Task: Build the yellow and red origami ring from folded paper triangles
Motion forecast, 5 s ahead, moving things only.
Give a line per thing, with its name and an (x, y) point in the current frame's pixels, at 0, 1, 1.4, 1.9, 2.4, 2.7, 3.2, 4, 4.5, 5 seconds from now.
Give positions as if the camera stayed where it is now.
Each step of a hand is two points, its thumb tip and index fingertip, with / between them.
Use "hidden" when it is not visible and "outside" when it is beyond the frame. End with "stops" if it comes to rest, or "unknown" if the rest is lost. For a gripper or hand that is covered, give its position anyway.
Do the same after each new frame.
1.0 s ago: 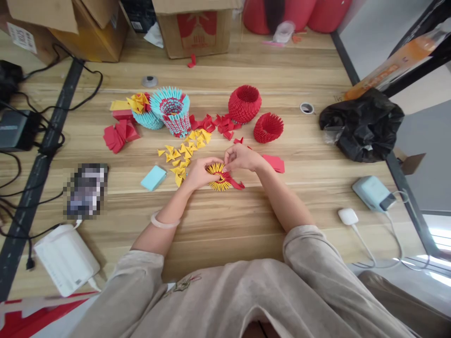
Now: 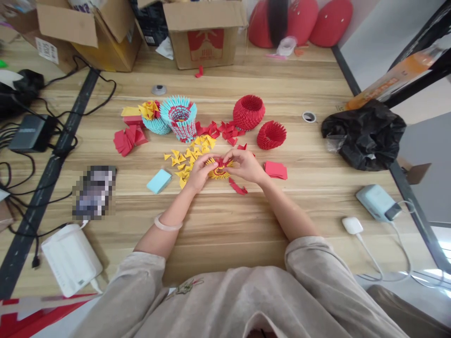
left hand: (219, 164)/(220, 157) (216, 159)/(211, 163) (217, 160)/(211, 163) (220, 165)/(214, 164) (219, 163)/(211, 164) (220, 164)/(212, 164) (222, 165)/(215, 163) (219, 162)/(214, 161) (220, 166)/(213, 151) (216, 169)/(218, 154)
right hand: (223, 170)/(224, 165) (220, 169)/(218, 167) (221, 165)/(220, 166) (222, 164)/(221, 165) (221, 167)/(221, 166) (223, 165)/(222, 166) (224, 165)/(222, 165) (226, 166)/(226, 162) (224, 166)/(230, 155) (224, 165)/(223, 159)

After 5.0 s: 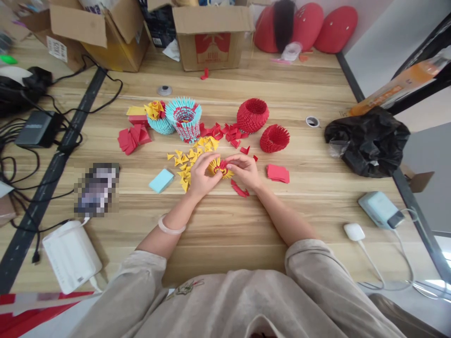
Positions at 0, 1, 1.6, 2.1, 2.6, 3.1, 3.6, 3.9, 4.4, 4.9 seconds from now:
yellow and red origami ring: (221, 168) (230, 186) (230, 180) (232, 185) (229, 182) (228, 177) (227, 177) (227, 175) (226, 178) (224, 182)
yellow folded paper triangle: hidden hidden (227, 154) (235, 168) (243, 169) (243, 169) (244, 170) (242, 171) (241, 174) (239, 179)
left hand: (219, 171)/(221, 155) (228, 186)/(235, 174) (227, 182)/(230, 169) (229, 185)/(237, 173) (227, 183)/(233, 169) (231, 180)/(229, 166) (231, 179)/(228, 166) (229, 177)/(227, 163) (229, 179)/(229, 163) (229, 182)/(232, 167)

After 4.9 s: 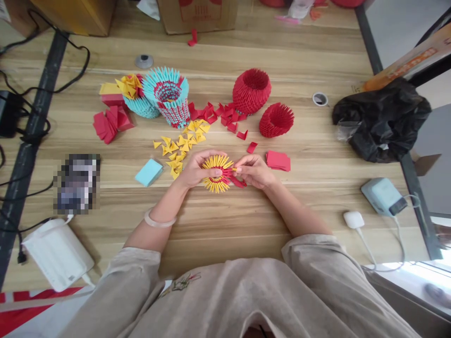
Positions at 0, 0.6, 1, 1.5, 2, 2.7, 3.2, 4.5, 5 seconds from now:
yellow and red origami ring: (218, 174) (220, 175) (221, 174) (221, 174) (220, 175) (220, 174) (223, 173) (227, 171) (227, 174)
right hand: (237, 171)/(236, 166) (237, 174)/(235, 169) (237, 172)/(236, 168) (238, 173)/(236, 169) (236, 171)/(235, 168) (234, 172)/(235, 168) (231, 170)/(239, 167) (231, 163)/(230, 159) (228, 165)/(229, 163)

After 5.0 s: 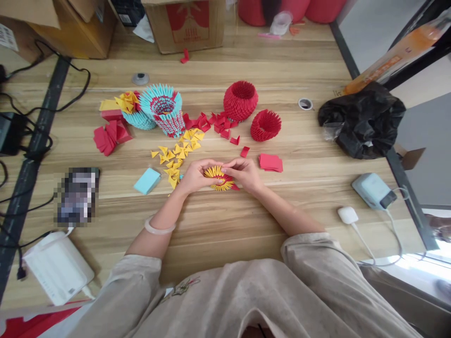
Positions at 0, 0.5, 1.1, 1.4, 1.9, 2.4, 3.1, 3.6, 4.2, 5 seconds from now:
yellow and red origami ring: (219, 177) (213, 185) (207, 190) (205, 187) (205, 187) (205, 187) (205, 187) (205, 187) (205, 187) (212, 171)
yellow folded paper triangle: hidden hidden (192, 145) (211, 154) (216, 162) (217, 162) (218, 163) (214, 162) (223, 160) (228, 161)
left hand: (223, 183)/(223, 165) (225, 184)/(228, 173) (224, 182)/(225, 176) (210, 156)/(211, 166) (216, 162)/(217, 159) (218, 163)/(216, 164) (219, 165)/(216, 163) (219, 166)/(218, 172) (215, 161)/(221, 167) (215, 176)/(214, 162)
right hand: (222, 170)/(223, 168) (230, 148)/(227, 148) (198, 150)/(192, 148) (214, 154)/(210, 156) (221, 167)/(216, 169) (221, 168)/(215, 169) (218, 166)/(221, 165) (218, 168)/(215, 168) (223, 164)/(225, 159) (231, 162)/(230, 159)

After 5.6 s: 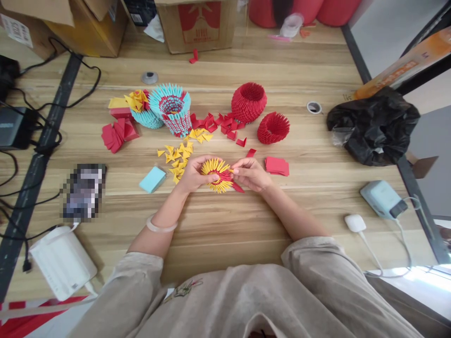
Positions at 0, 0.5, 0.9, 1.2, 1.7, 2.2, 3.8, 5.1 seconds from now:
yellow and red origami ring: (217, 175) (216, 176) (217, 179) (219, 179) (221, 175) (219, 178) (219, 182) (225, 185)
left hand: (219, 178)/(220, 161) (221, 181)/(222, 164) (222, 183)/(225, 167) (224, 184)/(226, 166) (222, 181)/(224, 166) (220, 179)/(220, 170) (219, 181)/(229, 170) (219, 181)/(233, 169)
right hand: (234, 172)/(234, 168) (233, 174)/(232, 170) (231, 179)/(233, 174) (229, 180)/(240, 174) (228, 172)/(231, 167) (226, 174)/(230, 168) unknown

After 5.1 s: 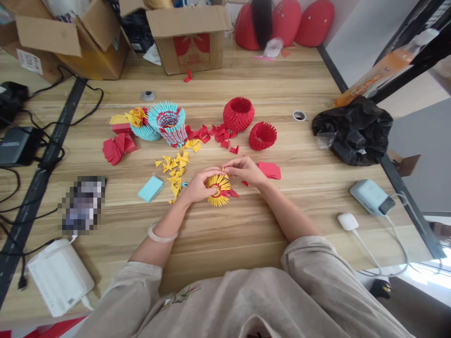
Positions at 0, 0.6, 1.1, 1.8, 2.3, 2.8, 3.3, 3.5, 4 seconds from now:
yellow and red origami ring: (218, 190) (218, 191) (216, 186) (212, 173) (210, 174) (211, 176) stops
left hand: (214, 187)/(227, 175) (214, 188)/(227, 175) (212, 185)/(222, 170) (215, 174)/(210, 164) (215, 176)/(208, 164) (215, 179)/(210, 165) (216, 182)/(213, 167) (216, 184)/(215, 169) (216, 186)/(215, 171)

